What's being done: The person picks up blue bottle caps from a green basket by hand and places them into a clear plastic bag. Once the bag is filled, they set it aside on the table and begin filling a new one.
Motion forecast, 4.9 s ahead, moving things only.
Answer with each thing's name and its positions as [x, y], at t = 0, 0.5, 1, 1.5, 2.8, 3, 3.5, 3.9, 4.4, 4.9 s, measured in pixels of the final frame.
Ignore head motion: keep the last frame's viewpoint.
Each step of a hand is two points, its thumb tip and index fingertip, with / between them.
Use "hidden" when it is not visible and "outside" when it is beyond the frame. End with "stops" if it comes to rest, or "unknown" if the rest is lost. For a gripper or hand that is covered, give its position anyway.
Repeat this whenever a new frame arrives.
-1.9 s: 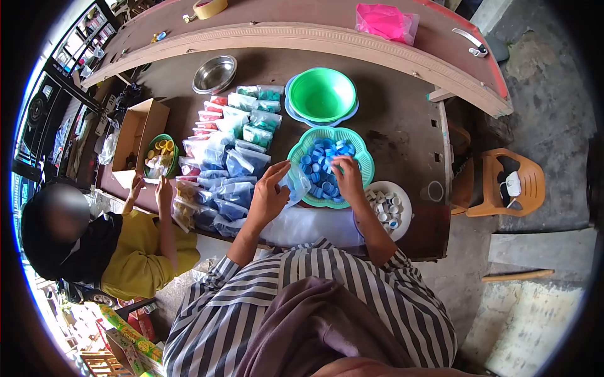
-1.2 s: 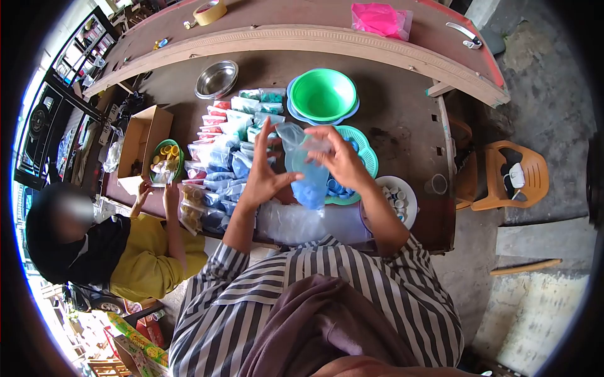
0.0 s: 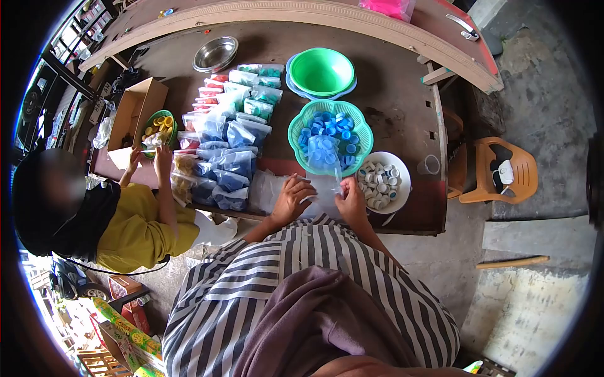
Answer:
clear plastic bag for blue caps: [324, 165] [328, 162] [329, 160] [332, 162] [330, 160] [331, 159] [336, 159] [333, 162] [337, 161] [338, 160]
left hand: [312, 202]/[316, 194] [317, 186]/[322, 182] [319, 183]/[324, 182] [318, 185]/[322, 180] [311, 182]/[308, 178] [312, 183]/[312, 173] [328, 188]/[337, 182] [308, 188]/[322, 172] [316, 188]/[320, 182] [318, 176]/[315, 173]
right hand: [336, 195]/[343, 184] [354, 191]/[358, 186] [344, 196]/[341, 185] [343, 193]/[344, 182] [342, 188]/[346, 184] [342, 189]/[344, 184] [348, 189]/[349, 184] [350, 190]/[353, 186] [354, 193]/[355, 175] [352, 183]/[353, 180]

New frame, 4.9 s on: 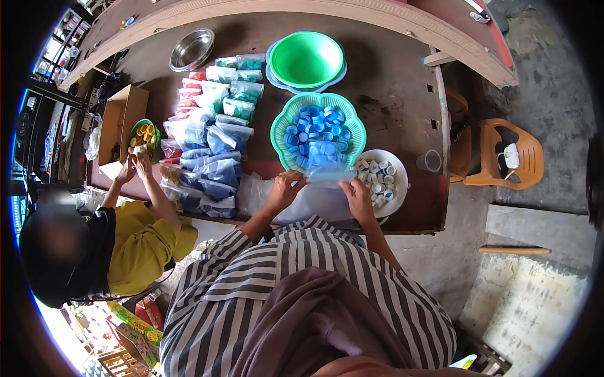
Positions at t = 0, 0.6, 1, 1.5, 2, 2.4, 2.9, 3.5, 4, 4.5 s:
left hand: [305, 182]/[302, 179] [301, 175]/[294, 161] [300, 177]/[297, 165] [304, 186]/[308, 177] [307, 187]/[304, 179] [308, 185]/[307, 161] [308, 174]/[311, 148] [304, 177]/[311, 155] [305, 179]/[305, 175] [303, 174]/[301, 171]
right hand: [342, 187]/[344, 184] [336, 182]/[347, 170] [336, 189]/[330, 176] [335, 186]/[334, 183] [332, 192]/[341, 179] [333, 185]/[351, 154] [337, 176]/[341, 146] [336, 181]/[339, 155] [336, 185]/[339, 176] [337, 174]/[347, 175]

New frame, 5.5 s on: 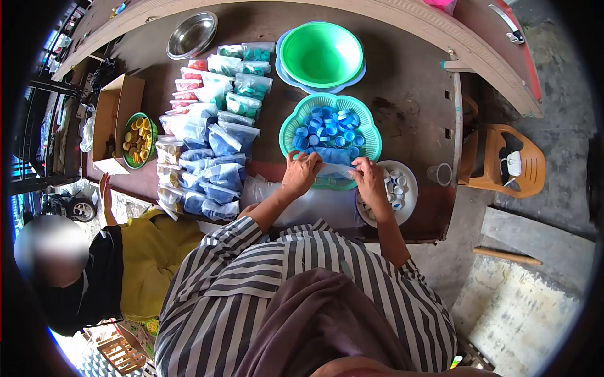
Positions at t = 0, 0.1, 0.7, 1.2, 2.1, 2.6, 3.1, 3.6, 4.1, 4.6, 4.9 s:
clear plastic bag for blue caps: [333, 161] [335, 161] [330, 163] [339, 169] [268, 99] [275, 105] [272, 107] [272, 103] [265, 114] [268, 62] [284, 68]
green bowl nested in blue basket: [321, 57] [321, 57] [321, 57] [321, 57] [321, 57] [321, 57] [321, 57] [321, 57] [321, 57] [324, 57] [359, 58]
left hand: [322, 165]/[319, 162] [322, 163]/[319, 159] [321, 164]/[319, 160] [329, 172]/[341, 152] [267, 102]/[260, 94] [277, 110]/[278, 93] [271, 112]/[271, 98] [271, 105]/[267, 94] [262, 114]/[259, 104] [263, 62]/[259, 55] [279, 65]/[278, 57]
right hand: [351, 171]/[353, 166] [350, 170]/[351, 165] [341, 165]/[345, 165] [342, 154]/[344, 155] [357, 177]/[354, 175] [358, 175]/[355, 174] [357, 173]/[355, 172] [355, 178]/[355, 176] [358, 96]/[365, 90] [356, 72]/[353, 83] [385, 77]/[381, 84]

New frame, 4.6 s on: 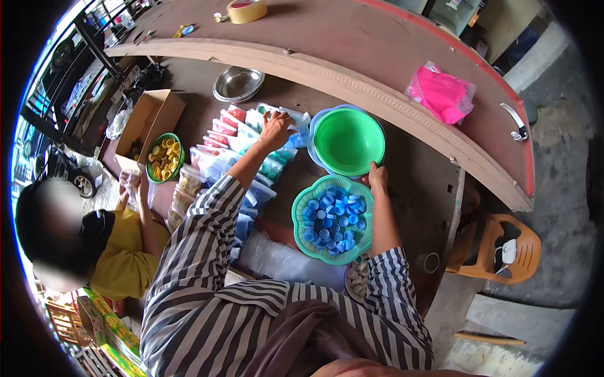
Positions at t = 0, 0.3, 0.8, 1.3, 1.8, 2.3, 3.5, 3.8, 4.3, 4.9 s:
clear plastic bag for blue caps: [299, 135] [311, 143] [313, 158] [307, 154] stops
clear plastic bag for blue caps: hidden hidden hidden hidden hidden [287, 267] [282, 265] [305, 264] [303, 256] [308, 256]
green bowl nested in blue basket: [347, 141] [377, 148] [360, 137] [344, 125] stops
left hand: [295, 134]/[293, 126] [307, 139]/[309, 131] [311, 152]/[315, 146] [301, 150]/[306, 136] [288, 181]/[290, 171] [270, 262]/[271, 250] [256, 255]/[280, 252] [294, 273]/[299, 265] [291, 257]/[287, 244] [322, 293]/[318, 284]
right hand: [371, 160]/[367, 170] [396, 168]/[391, 174] [386, 145]/[394, 149] [372, 143]/[374, 148] [377, 222]/[381, 213] [307, 271]/[308, 264] [299, 272]/[300, 259] [318, 270]/[322, 258] [325, 284]/[326, 278] [324, 279]/[327, 279]

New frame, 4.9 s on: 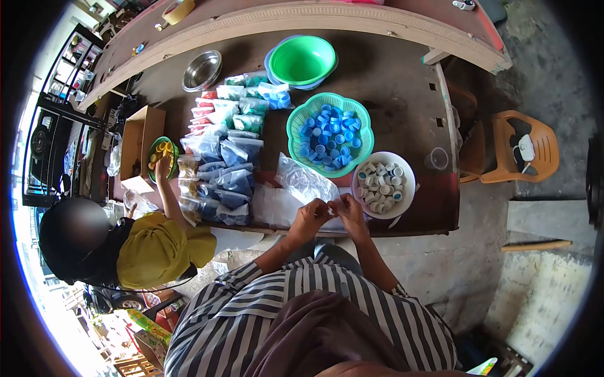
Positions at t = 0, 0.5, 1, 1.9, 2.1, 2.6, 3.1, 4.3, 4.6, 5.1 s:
clear plastic bag for blue caps: [307, 183] [307, 184] [303, 183] [285, 187] [292, 194] [300, 205] [294, 202] [320, 174] [321, 166] [319, 159]
blue bottle cap: hidden hidden hidden hidden hidden hidden hidden hidden [342, 141] [342, 124]
left hand: [333, 216]/[326, 208] [317, 200]/[311, 199] [302, 203]/[310, 203] [274, 196]/[281, 179] [283, 204]/[288, 188] [292, 218]/[297, 203] [282, 216]/[287, 201] [305, 179]/[309, 159] [307, 171]/[312, 151] [306, 158]/[310, 136]
right hand: [331, 201]/[336, 202] [340, 212]/[344, 205] [336, 207]/[338, 196] [340, 208]/[340, 202] [357, 221]/[356, 216] [364, 225]/[363, 219] [360, 217]/[358, 212] [355, 180]/[353, 176] [342, 148]/[340, 144] [345, 129]/[343, 119]

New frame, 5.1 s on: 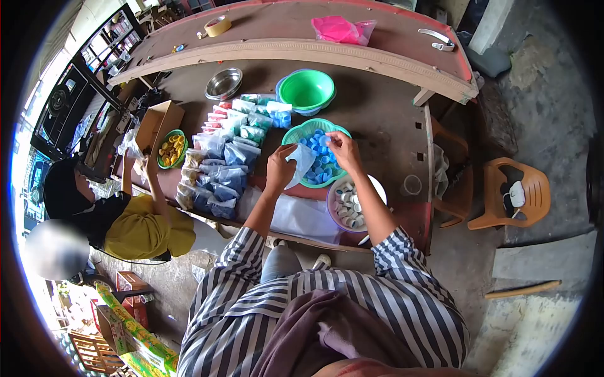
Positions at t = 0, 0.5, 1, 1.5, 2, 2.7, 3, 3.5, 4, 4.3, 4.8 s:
clear plastic bag for blue caps: [300, 163] [296, 164] [272, 153] [266, 148] [269, 151] [268, 151] [270, 151] [267, 151] [242, 138] [240, 139] [240, 130]
green basket of blue caps: [317, 153] [317, 153] [315, 157] [299, 165] stops
blue bottle cap: hidden hidden hidden [298, 167] [293, 142] hidden hidden hidden hidden hidden hidden
left hand: [290, 160]/[296, 144] [290, 157]/[296, 141] [262, 152]/[270, 131] [255, 147]/[266, 129] [260, 150]/[271, 137] [257, 149]/[268, 134] [259, 153]/[270, 136] [256, 150]/[268, 135] [229, 136]/[236, 118] [225, 137]/[235, 119] [224, 131]/[233, 114]
right hand: [327, 144]/[326, 137] [329, 151]/[328, 150] [309, 198]/[308, 189] [297, 170]/[298, 167] [291, 148]/[292, 140] [299, 166]/[302, 164] [298, 163]/[303, 162] [274, 143]/[277, 132] [220, 242]/[212, 207] [216, 224]/[205, 200] [269, 139]/[264, 125]

